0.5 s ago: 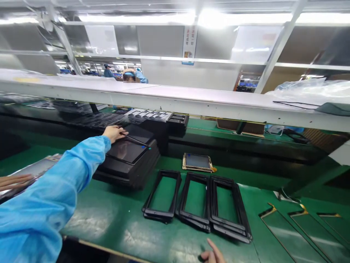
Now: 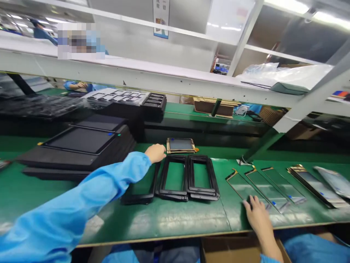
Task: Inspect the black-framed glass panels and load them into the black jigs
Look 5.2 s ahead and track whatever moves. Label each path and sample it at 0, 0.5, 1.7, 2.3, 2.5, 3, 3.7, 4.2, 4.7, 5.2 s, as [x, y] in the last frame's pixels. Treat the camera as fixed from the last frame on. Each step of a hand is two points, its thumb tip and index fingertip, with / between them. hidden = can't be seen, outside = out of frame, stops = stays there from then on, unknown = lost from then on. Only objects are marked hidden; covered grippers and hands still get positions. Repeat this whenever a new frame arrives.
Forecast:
glass panel with black border: [246, 190] [246, 220] [195, 233] [186, 229] [185, 226] [185, 224] [185, 239] [178, 231] [180, 229] [180, 237]
thin black plastic frame: [174, 175] [178, 170] [187, 230] [189, 233] [188, 230] [188, 228] [184, 246] [177, 235] [178, 234] [181, 242]
left hand: [168, 154]/[166, 151] [174, 153]/[174, 149] [173, 202]/[177, 187] [173, 203]/[174, 185] [173, 201]/[174, 184] [174, 202]/[175, 187] [171, 213]/[174, 201] [170, 207]/[169, 200] [165, 204]/[160, 199] [180, 217]/[188, 215]
right hand: [246, 200]/[248, 196] [265, 242]/[264, 233] [207, 231]/[214, 209] [199, 231]/[207, 210] [198, 231]/[207, 210] [202, 227]/[212, 208] [205, 211]/[203, 209] [211, 214]/[202, 221] [216, 215]/[208, 228] [207, 226]/[203, 221]

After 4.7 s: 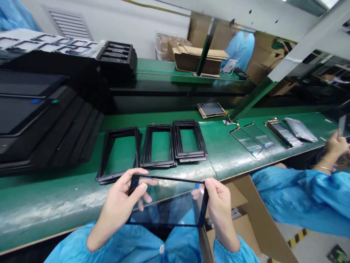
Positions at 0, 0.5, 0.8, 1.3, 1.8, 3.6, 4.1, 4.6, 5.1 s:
glass panel with black border: [168, 201] [172, 205] [165, 207] [170, 212] [178, 213] [12, 45] [40, 60] stops
thin black plastic frame: [168, 201] [172, 205] [165, 207] [170, 212] [178, 213] [12, 45] [40, 60] stops
glass panel with black border: [246, 142] [246, 142] [246, 142] [246, 142] [246, 142] [246, 142] [246, 142] [246, 142] [231, 165]
left hand: [148, 179]/[142, 173] [168, 186]/[176, 182] [173, 192]/[185, 183] [166, 183]/[172, 181] [172, 206]/[178, 174] [29, 37]/[22, 29] [160, 117]/[158, 114] [151, 125]/[149, 122] [146, 122]/[145, 121]
right hand: [206, 176]/[198, 188] [197, 188]/[193, 183] [189, 190]/[184, 181] [201, 176]/[190, 181] [180, 190]/[176, 195] unknown

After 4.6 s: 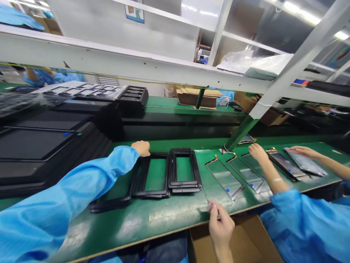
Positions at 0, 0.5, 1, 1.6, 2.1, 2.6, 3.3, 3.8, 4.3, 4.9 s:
glass panel with black border: [224, 178] [223, 199] [186, 243] [153, 250] [152, 250] [149, 247] [132, 233] [135, 224] [129, 228] [122, 234]
thin black plastic frame: [153, 173] [156, 170] [161, 212] [160, 227] [159, 227] [158, 225] [167, 236] [166, 230] [157, 246] [154, 255]
left hand: [152, 153]/[151, 149] [146, 152]/[146, 150] [152, 193]/[156, 177] [149, 201]/[152, 186] [147, 203]/[151, 189] [147, 203]/[150, 190] [149, 208]/[154, 189] [150, 203]/[154, 187] [145, 217]/[150, 200] [152, 234]/[166, 209]
right hand: [214, 203]/[208, 199] [219, 214]/[224, 200] [211, 233]/[221, 211] [186, 233]/[195, 210] [186, 233]/[194, 210] [183, 234]/[191, 211] [181, 231]/[192, 210] [181, 231]/[190, 209] [184, 206]/[182, 202] [164, 216]/[162, 214]

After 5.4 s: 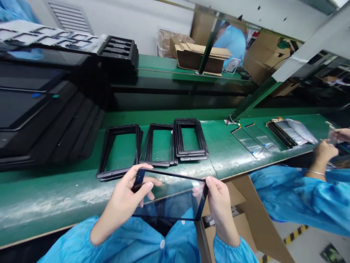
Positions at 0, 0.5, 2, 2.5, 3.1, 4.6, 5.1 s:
glass panel with black border: [170, 195] [169, 197] [182, 217] [177, 197] [169, 213] outside outside
thin black plastic frame: [170, 195] [169, 197] [182, 217] [177, 197] [169, 213] outside outside
left hand: [155, 179]/[149, 168] [155, 178]/[154, 160] [173, 204]/[181, 185] [154, 177]/[154, 162] [176, 188]/[180, 183] outside [142, 129]/[144, 129]
right hand: [206, 175]/[198, 184] [200, 183]/[197, 178] [183, 189]/[176, 199] [208, 184]/[203, 180] [202, 187]/[198, 184] [199, 170]/[198, 159] [231, 148]/[229, 146]

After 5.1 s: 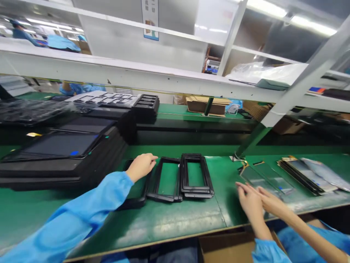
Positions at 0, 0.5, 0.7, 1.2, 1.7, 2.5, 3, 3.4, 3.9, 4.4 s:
glass panel with black border: [257, 183] [257, 183] [240, 185] [238, 213] [177, 220] [149, 202] [153, 196] [155, 196] [171, 194] [166, 196]
thin black plastic frame: [167, 178] [163, 173] [166, 174] [169, 207] [176, 224] [182, 237] [182, 237] [181, 236] [175, 250] [175, 251]
left hand: [156, 162]/[157, 162] [167, 152]/[164, 151] [163, 150]/[162, 149] [160, 184]/[160, 174] [163, 200]/[166, 187] [165, 206]/[168, 191] [164, 205]/[167, 189] [166, 205]/[167, 191] [165, 218]/[166, 203] [170, 226]/[176, 208]
right hand: [239, 187]/[237, 185] [226, 196]/[221, 193] [221, 188]/[216, 183] [246, 233]/[243, 222] [198, 228]/[204, 206] [192, 228]/[203, 207] [190, 227]/[201, 206] [194, 227]/[201, 206] [198, 202]/[194, 212] [184, 217]/[183, 207]

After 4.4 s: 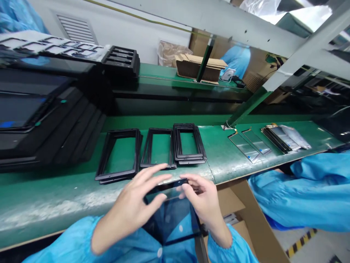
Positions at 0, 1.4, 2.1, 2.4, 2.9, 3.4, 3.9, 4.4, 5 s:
glass panel with black border: [172, 212] [166, 207] [160, 209] [160, 209] [155, 215] [166, 212] [174, 216] [176, 197] [182, 182]
thin black plastic frame: [172, 212] [166, 207] [161, 209] [161, 210] [156, 216] [166, 212] [173, 216] [176, 197] [182, 182]
left hand: [166, 194]/[171, 178] [163, 188]/[169, 185] [165, 191]/[173, 182] [155, 189]/[161, 188] [168, 196]/[180, 187] [162, 186]/[168, 179] [168, 205]/[175, 175] [158, 180]/[156, 173] [167, 179]/[165, 179]
right hand: [179, 185]/[178, 176] [198, 189]/[195, 186] [189, 189]/[187, 186] [195, 189]/[193, 185] [182, 192]/[179, 180] [198, 177]/[188, 185] [175, 192]/[171, 193] [209, 185]/[207, 177] [224, 178]/[207, 166]

